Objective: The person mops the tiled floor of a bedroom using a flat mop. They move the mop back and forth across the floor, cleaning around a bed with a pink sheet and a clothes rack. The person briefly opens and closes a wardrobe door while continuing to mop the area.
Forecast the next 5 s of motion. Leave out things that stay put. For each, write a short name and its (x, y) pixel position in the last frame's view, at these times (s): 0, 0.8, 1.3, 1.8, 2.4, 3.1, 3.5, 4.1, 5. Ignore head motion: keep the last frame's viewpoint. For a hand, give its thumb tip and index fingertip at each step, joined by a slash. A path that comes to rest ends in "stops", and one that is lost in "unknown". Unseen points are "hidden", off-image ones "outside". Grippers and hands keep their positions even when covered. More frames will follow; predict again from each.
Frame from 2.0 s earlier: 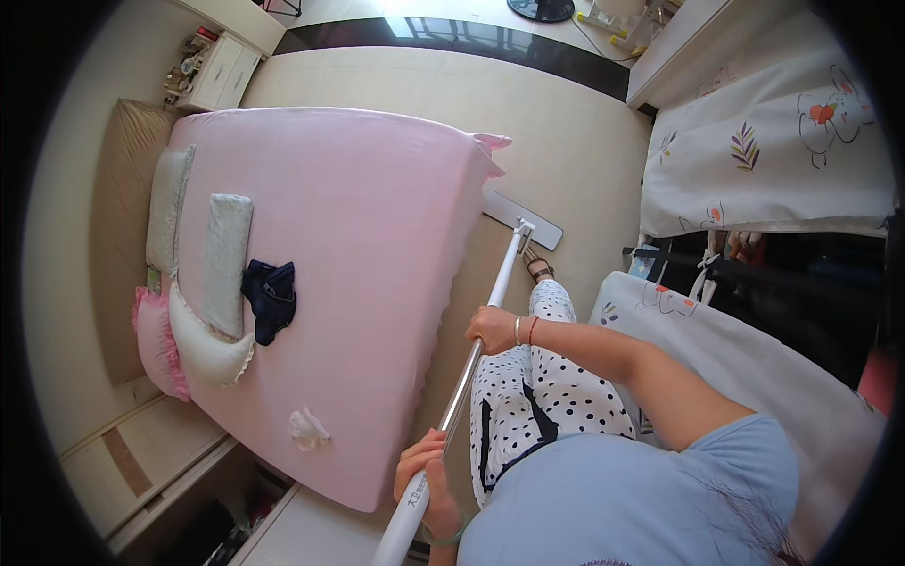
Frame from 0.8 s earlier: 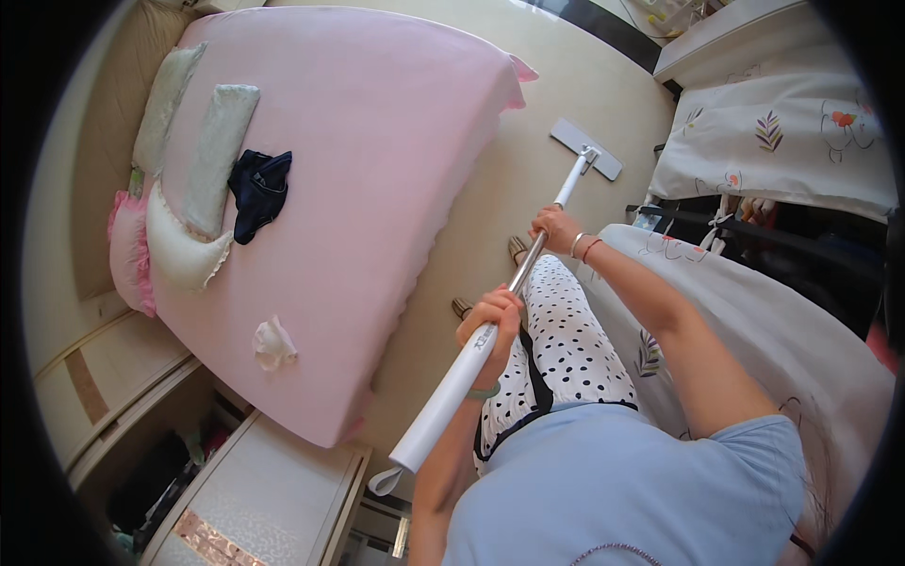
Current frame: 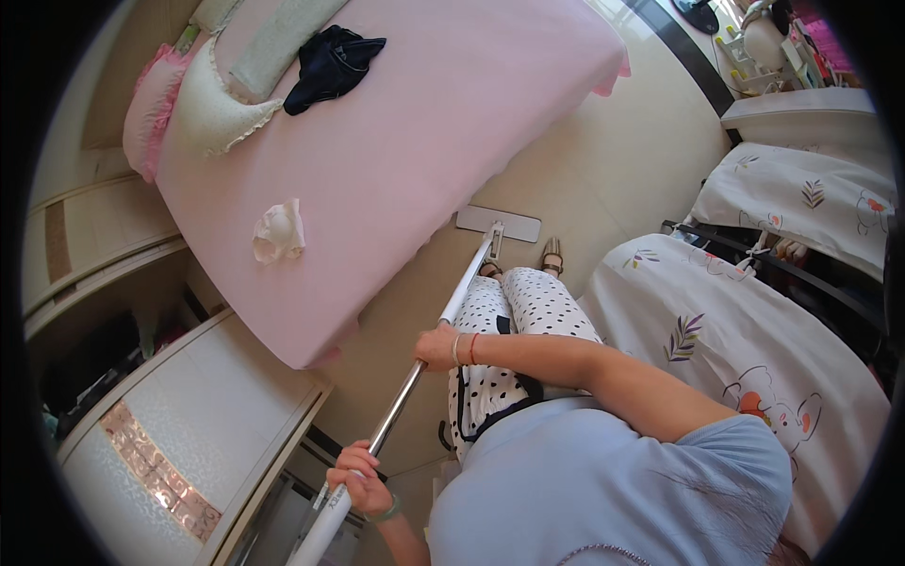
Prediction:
white flat mop with long handle: (421, 362) (516, 272) (409, 367) (544, 229) (402, 377) (595, 240) (522, 305) (463, 334) (439, 366)
left hand: (349, 472)/(359, 481) (471, 361)/(466, 371) (345, 479)/(352, 480) (525, 303)/(517, 311) (345, 487)/(354, 494) (580, 292)/(572, 301) (470, 382)/(462, 392) (395, 447)/(391, 445) (390, 458)/(386, 465)
right hand: (426, 367)/(429, 363) (513, 270)/(511, 268) (417, 369)/(420, 363) (551, 220)/(548, 219) (410, 375)/(409, 373) (592, 227)/(596, 228) (512, 290)/(519, 294) (457, 329)/(458, 327) (447, 348)/(444, 346)

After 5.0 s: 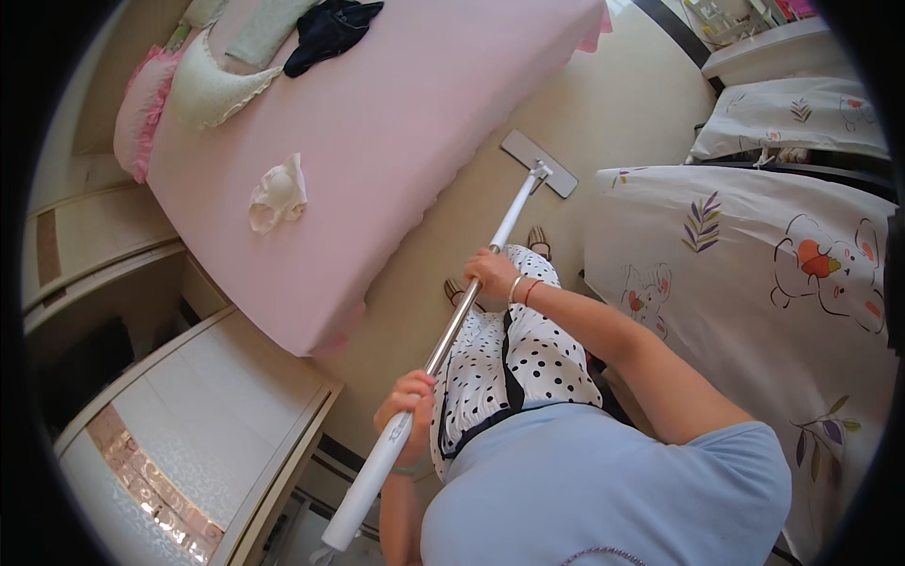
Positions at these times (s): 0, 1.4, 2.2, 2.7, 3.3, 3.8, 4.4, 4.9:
white flat mop with long handle: (474, 287) (413, 314) (383, 405) (536, 238) (523, 314) (387, 409) (384, 419) (438, 355)
left hand: (429, 397)/(423, 410) (355, 414)/(359, 422) (316, 496)/(328, 504) (488, 300)/(481, 312) (481, 398)/(476, 408) (336, 490)/(332, 495) (343, 504)/(340, 504) (401, 425)/(395, 431)
right hand: (475, 287)/(471, 283) (431, 301)/(426, 302) (398, 401)/(398, 396) (531, 227)/(538, 227) (513, 291)/(518, 291) (384, 384)/(392, 383) (397, 403)/(397, 398) (455, 318)/(463, 313)

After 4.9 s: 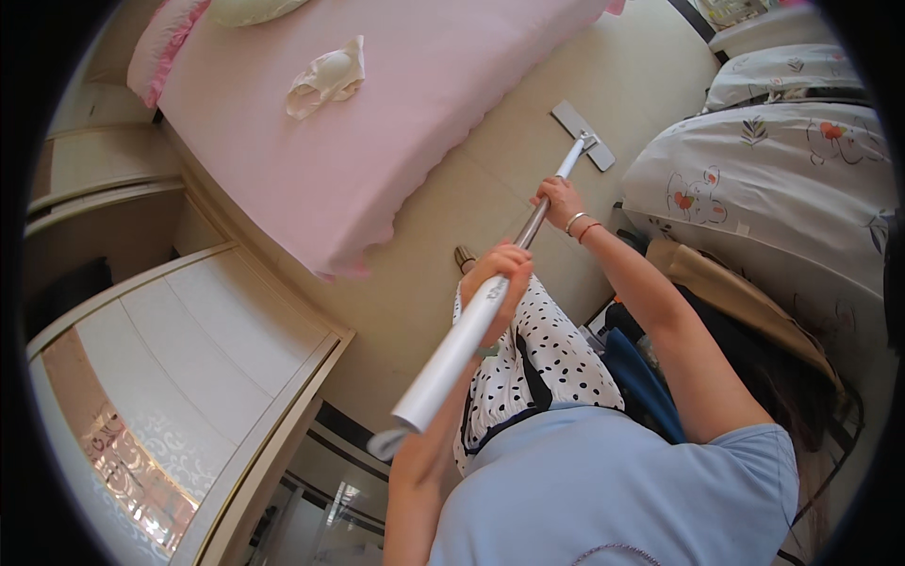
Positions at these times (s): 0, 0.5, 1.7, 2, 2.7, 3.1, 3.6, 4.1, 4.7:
white flat mop with long handle: (540, 212) (415, 321) (534, 272) (477, 345) (418, 402) (538, 288) (502, 348) (393, 422) (479, 381)
left hand: (527, 267)/(519, 277) (373, 439)/(384, 443) (522, 350)/(515, 361) (457, 435)/(452, 443) (383, 506)/(381, 506) (526, 360)/(519, 369) (476, 425)/(467, 434) (367, 517)/(360, 521) (450, 459)/(441, 464)
right hand: (532, 203)/(540, 198) (420, 314)/(419, 312) (525, 256)/(528, 254) (471, 330)/(474, 329) (424, 395)/(426, 391) (535, 268)/(538, 268) (500, 321)/(506, 321) (385, 407)/(393, 404) (483, 357)/(488, 357)

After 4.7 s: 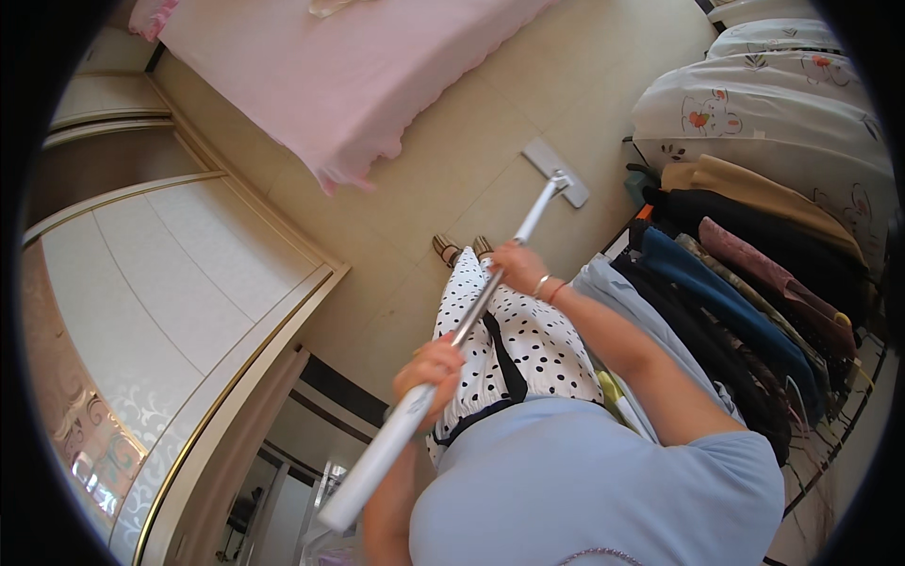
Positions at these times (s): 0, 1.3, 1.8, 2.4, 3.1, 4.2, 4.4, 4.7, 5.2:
white flat mop with long handle: (493, 282) (370, 435) (380, 406) (429, 326) (335, 453) (483, 373) (479, 386) (445, 398) (385, 440)
left hand: (462, 376)/(449, 383) (352, 527)/(357, 530) (354, 501)/(360, 500) (408, 418)/(399, 427) (318, 536)/(317, 536) (452, 450)/(445, 457) (449, 460)/(442, 466) (420, 474)/(414, 481) (375, 511)/(373, 516)
right hand: (494, 270)/(500, 269) (384, 419)/(382, 415) (399, 385)/(398, 382) (441, 293)/(444, 290) (344, 440)/(349, 434) (488, 333)/(494, 336) (482, 348)/(485, 350) (447, 364)/(447, 366) (390, 417)/(390, 416)

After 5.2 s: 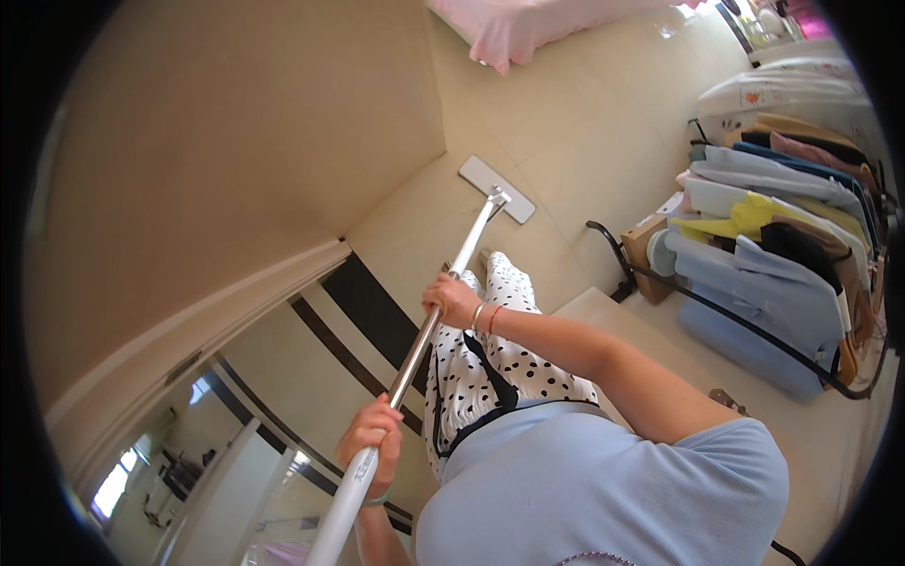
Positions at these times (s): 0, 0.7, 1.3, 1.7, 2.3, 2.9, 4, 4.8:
white flat mop with long handle: (434, 317) (389, 374) (411, 389) (427, 353) (363, 388) (304, 486) (277, 466) (297, 504)
left hand: (397, 432)/(390, 442) (372, 505)/(384, 504) (394, 499)/(406, 504) (412, 468)/(407, 478) (349, 480)/(339, 489) (299, 543)/(298, 551) (282, 519)/(283, 527) (290, 559)/(297, 563)
right hand: (432, 312)/(432, 310) (411, 365)/(414, 359) (434, 375)/(434, 373) (443, 338)/(444, 336) (384, 361)/(393, 360) (330, 471)/(332, 466) (298, 437)/(298, 435) (324, 484)/(324, 483)

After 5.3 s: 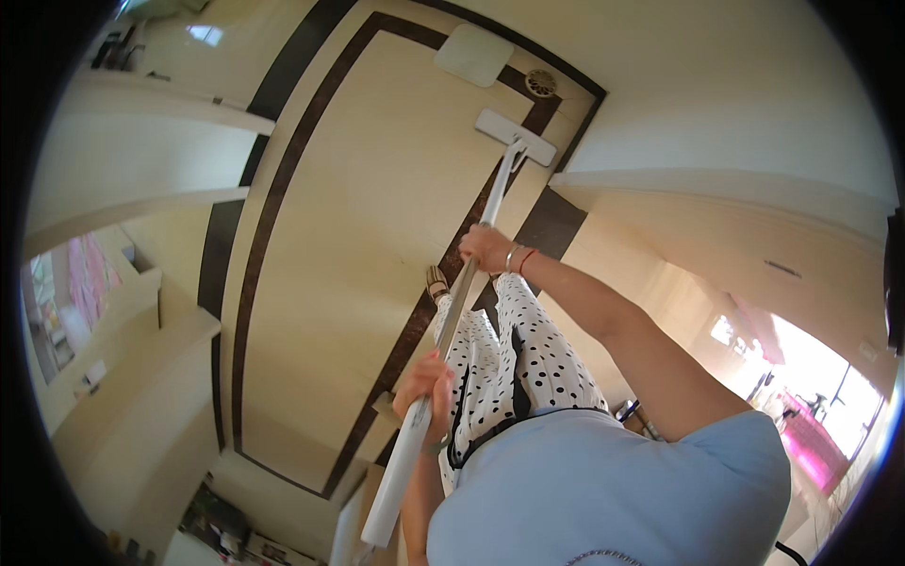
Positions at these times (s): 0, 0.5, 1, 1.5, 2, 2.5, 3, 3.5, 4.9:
white flat mop with long handle: (471, 266) (401, 364) (575, 331) (516, 324) (367, 326) (509, 312) (616, 332) (636, 358) (509, 377)
left hand: (439, 381)/(438, 391) (357, 487)/(349, 492) (569, 400)/(562, 402) (477, 407)/(467, 416) (276, 448)/(272, 461) (455, 388)/(442, 394) (616, 355)/(605, 356) (648, 377)/(642, 377) (461, 444)/(461, 448)
right hand: (468, 264)/(465, 262) (393, 350)/(399, 349) (549, 306)/(556, 313) (485, 305)/(488, 304) (344, 321)/(347, 315) (478, 303)/(478, 299) (588, 318)/(589, 317) (613, 345)/(613, 347) (481, 336)/(483, 347)

